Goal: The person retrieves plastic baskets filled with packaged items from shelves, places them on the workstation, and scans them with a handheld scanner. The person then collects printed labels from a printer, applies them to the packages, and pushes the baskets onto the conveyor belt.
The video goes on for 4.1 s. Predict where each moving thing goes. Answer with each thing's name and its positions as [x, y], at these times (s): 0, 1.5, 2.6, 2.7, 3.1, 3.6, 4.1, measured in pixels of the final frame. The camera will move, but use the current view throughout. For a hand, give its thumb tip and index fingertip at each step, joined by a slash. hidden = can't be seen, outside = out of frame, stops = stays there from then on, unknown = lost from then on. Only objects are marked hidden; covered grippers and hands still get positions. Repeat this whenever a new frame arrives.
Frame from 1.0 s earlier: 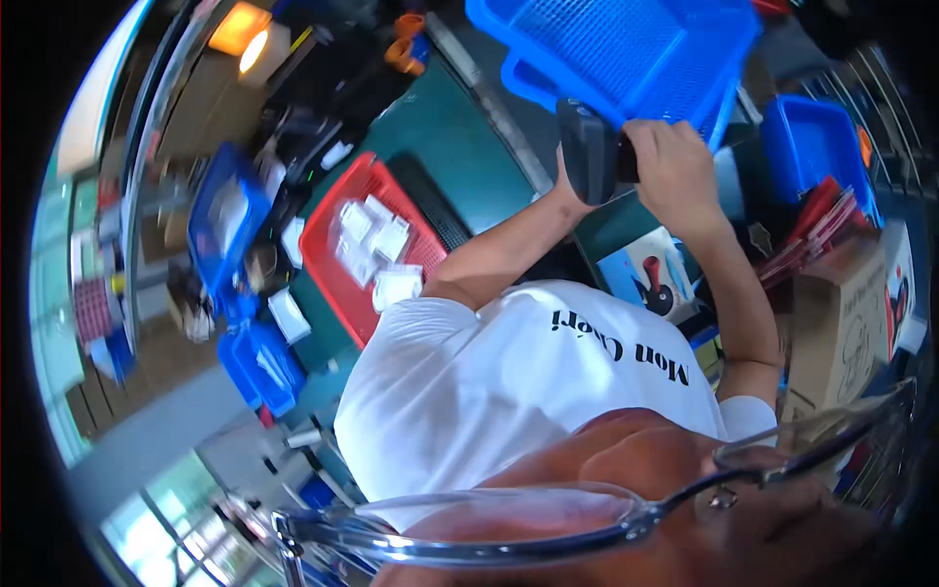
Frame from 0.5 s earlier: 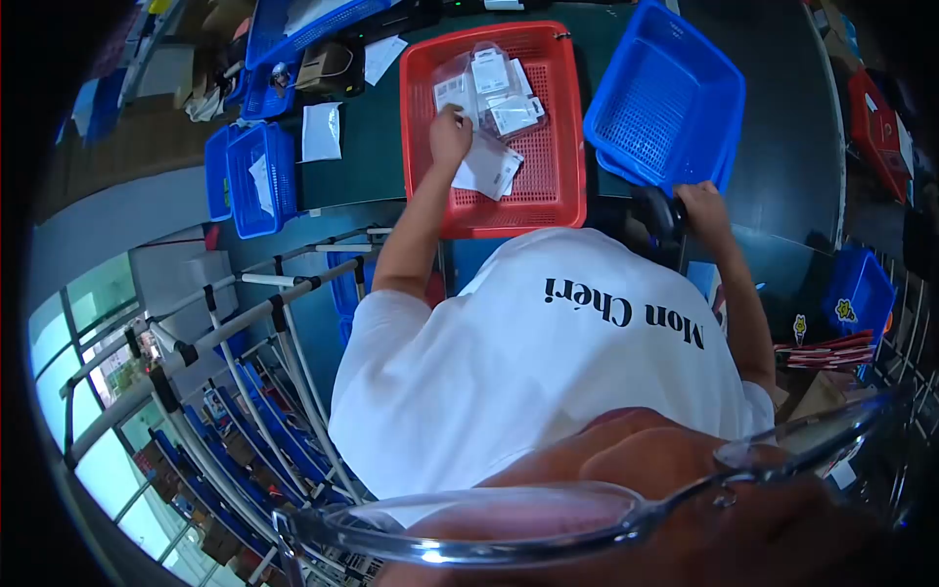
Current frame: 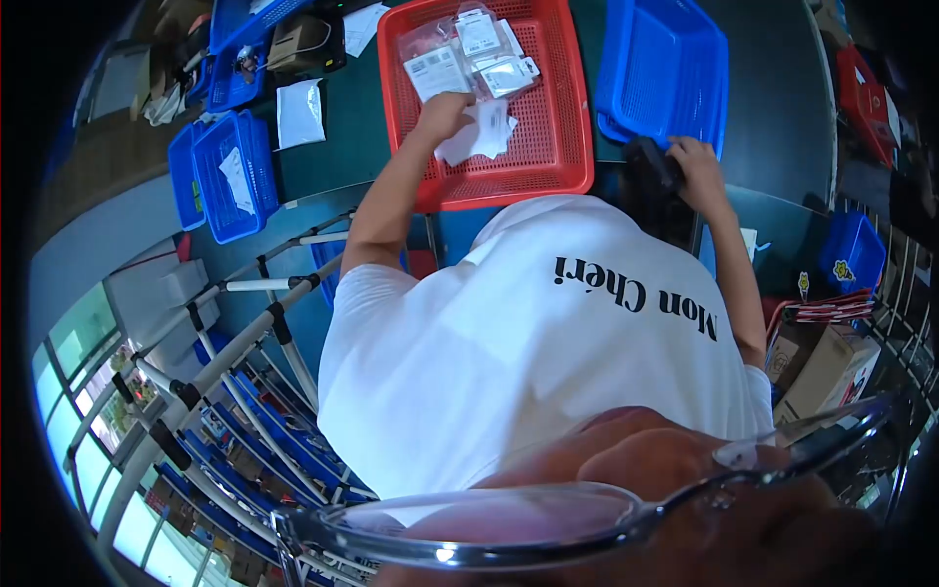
black handheld barcode scanner: [653, 166] [683, 26] [654, 118] [639, 126] [628, 142] [641, 115] [629, 114]
white paper slip: [461, 135] outside outside outside outside stops
white item in clear plastic packaging: [477, 34] [477, 34] [477, 34] [477, 34] [477, 34] [477, 34] [469, 12]
left hand: [467, 122]/[474, 103] [537, 9]/outside outside outside outside [415, 60]/[413, 57] [487, 15]/[449, 10]
right hand: [686, 174]/[675, 152] [729, 30]/[666, 46] [643, 156]/[677, 132] [637, 161]/[666, 134] [632, 169]/[651, 145] [631, 139]/[647, 119] [621, 144]/[634, 124]

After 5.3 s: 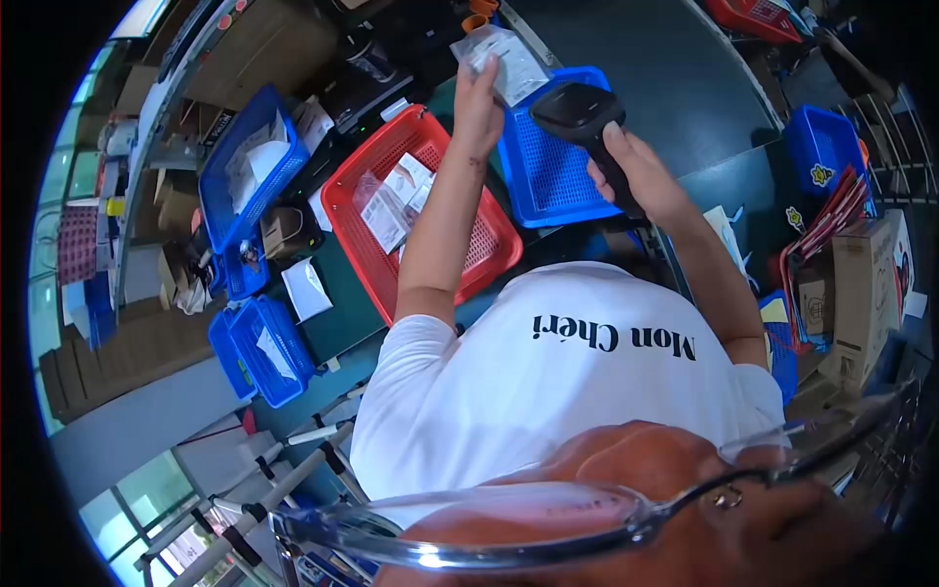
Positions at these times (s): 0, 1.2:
black handheld barcode scanner: [584, 122] [648, 162]
white item in clear plastic packaging: [503, 63] [558, 146]
left hand: [491, 58]/[489, 42] [422, 239]/[384, 222]
right hand: [608, 120]/[589, 158] [628, 190]/[651, 171]

